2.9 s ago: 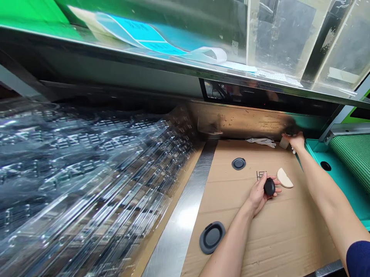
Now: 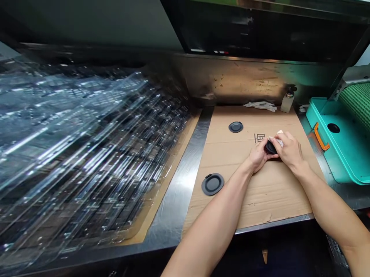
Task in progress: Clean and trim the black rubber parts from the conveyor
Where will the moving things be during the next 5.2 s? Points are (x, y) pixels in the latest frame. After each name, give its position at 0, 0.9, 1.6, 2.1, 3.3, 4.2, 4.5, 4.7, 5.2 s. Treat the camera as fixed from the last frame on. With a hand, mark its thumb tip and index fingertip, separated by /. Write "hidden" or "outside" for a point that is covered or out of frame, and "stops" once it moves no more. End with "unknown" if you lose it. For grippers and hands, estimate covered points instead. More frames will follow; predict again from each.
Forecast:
black round rubber part: (271, 147) (271, 149) (274, 151) (274, 150) (264, 143) (263, 139) (266, 141) (262, 139) (261, 141)
cream half-round sponge: (280, 133) (280, 133) (280, 133) (280, 133) (281, 139) (271, 134) (261, 143) (265, 140) (264, 146)
white wiping cloth: (279, 143) (281, 146) (285, 158) (285, 158) (300, 161) stops
left hand: (267, 137)/(274, 141) (267, 134)/(277, 148) (271, 136)/(279, 153) (272, 136)/(279, 153) (256, 136)/(272, 139) (260, 136)/(262, 127) (258, 135)/(265, 128) (259, 135)/(265, 128) (256, 135)/(262, 131)
right hand: (272, 139)/(274, 140) (277, 144)/(276, 145) (277, 145)/(276, 147) (277, 143)/(276, 146) (283, 137)/(286, 133) (264, 145)/(263, 141) (262, 147)/(260, 140) (264, 147)/(261, 141) (267, 151)/(263, 153)

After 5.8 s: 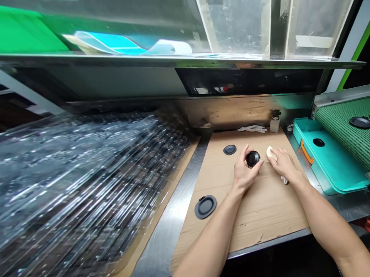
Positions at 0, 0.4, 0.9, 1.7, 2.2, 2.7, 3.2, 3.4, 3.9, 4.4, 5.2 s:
black round rubber part: (253, 158) (252, 158) (261, 165) (257, 161) (255, 156) (249, 156) (250, 160) (250, 159) (255, 158) (257, 160) (230, 148)
cream half-round sponge: (271, 153) (251, 143) (251, 143) (251, 143) (251, 143) (260, 149) (265, 149) (267, 150) (275, 152) stops
white wiping cloth: (284, 178) (284, 175) (265, 162) (273, 156) (278, 161) (284, 166) (289, 170) stops
left hand: (261, 160)/(249, 147) (262, 162)/(247, 143) (266, 166)/(258, 144) (265, 166)/(250, 144) (265, 164)/(247, 150) (248, 152)/(245, 146) (244, 156)/(251, 152) (243, 155)/(250, 153) (259, 157)/(249, 149) (267, 163)/(259, 150) (230, 146)/(229, 145)
right hand: (270, 157)/(270, 152) (280, 167)/(283, 167) (262, 161)/(259, 162) (273, 157)/(270, 156) (263, 149)/(263, 147) (260, 153)/(262, 148) unknown

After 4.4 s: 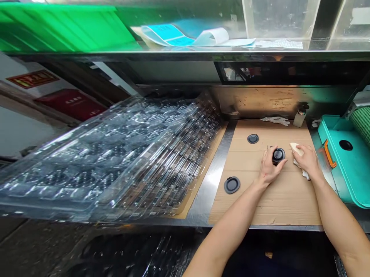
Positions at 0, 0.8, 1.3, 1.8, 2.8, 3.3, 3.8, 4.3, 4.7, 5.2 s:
black round rubber part: (278, 155) (254, 137) stops
black round rubber part: outside outside outside (297, 146) (275, 152) (274, 153) (277, 152) (277, 152) (282, 155) (279, 154)
cream half-round sponge: (296, 148) (297, 148) (297, 152) (292, 152) (280, 152) (288, 147) (284, 154) (278, 159) (288, 148) (286, 150)
left hand: (287, 159)/(280, 146) (254, 136)/(253, 134) (352, 129)/(349, 117) (301, 140)/(295, 141) (271, 147)/(279, 147) (270, 146)/(278, 146) (273, 147)/(281, 146) (276, 149)/(284, 148) (276, 150)/(285, 149) (273, 149)/(280, 148)

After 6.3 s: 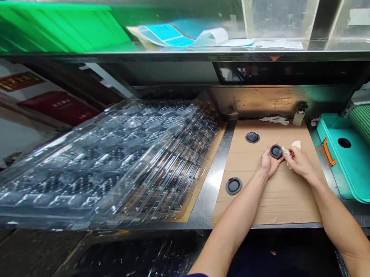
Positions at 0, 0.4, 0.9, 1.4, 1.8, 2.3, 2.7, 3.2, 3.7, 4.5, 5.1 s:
white wiping cloth: (287, 156) (277, 163) (282, 149) (283, 152) (283, 150) (281, 157) (286, 151) (294, 163) (284, 169) (290, 174) (289, 176)
left hand: (269, 145)/(277, 142) (274, 148)/(282, 144) (276, 149)/(283, 148) (272, 148)/(280, 147) (274, 149)/(282, 149) (272, 149)/(281, 149) (276, 149)/(282, 150) (266, 145)/(275, 145) (271, 146)/(277, 145) (285, 155)/(271, 140) (288, 156)/(272, 139)
right hand: (285, 154)/(285, 153) (277, 157)/(275, 157) (284, 152)/(281, 149) (281, 157)/(279, 156) (284, 153)/(282, 152) (281, 159)/(279, 159) (286, 152)/(284, 153) (289, 155)/(289, 158) (280, 160)/(279, 161) (283, 163)/(283, 164) (284, 163)/(284, 165)

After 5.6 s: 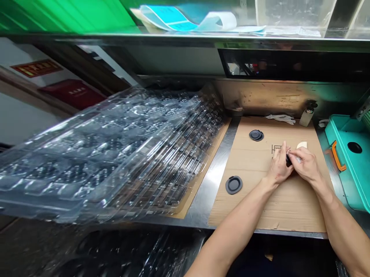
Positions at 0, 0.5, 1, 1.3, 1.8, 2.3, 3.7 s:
black round rubber part: (288, 159) (290, 159) (230, 187) (235, 185) (244, 178) (243, 179) (248, 180)
cream half-round sponge: (302, 146) (303, 150) (299, 151) (295, 147) (307, 144) (310, 146) (306, 148)
white wiping cloth: (298, 159) hidden hidden hidden (313, 172) stops
left hand: (294, 164)/(288, 144) (298, 164)/(291, 152) (230, 182)/(227, 180) (243, 179)/(234, 177) (248, 182)/(247, 169) (251, 179)/(240, 172) (315, 154)/(310, 150)
right hand: (289, 157)/(285, 157) (310, 149)/(309, 152) (293, 155)/(297, 151) (293, 153)/(293, 149) (304, 148)/(305, 144) (307, 147)/(309, 145) (300, 154)/(299, 151)

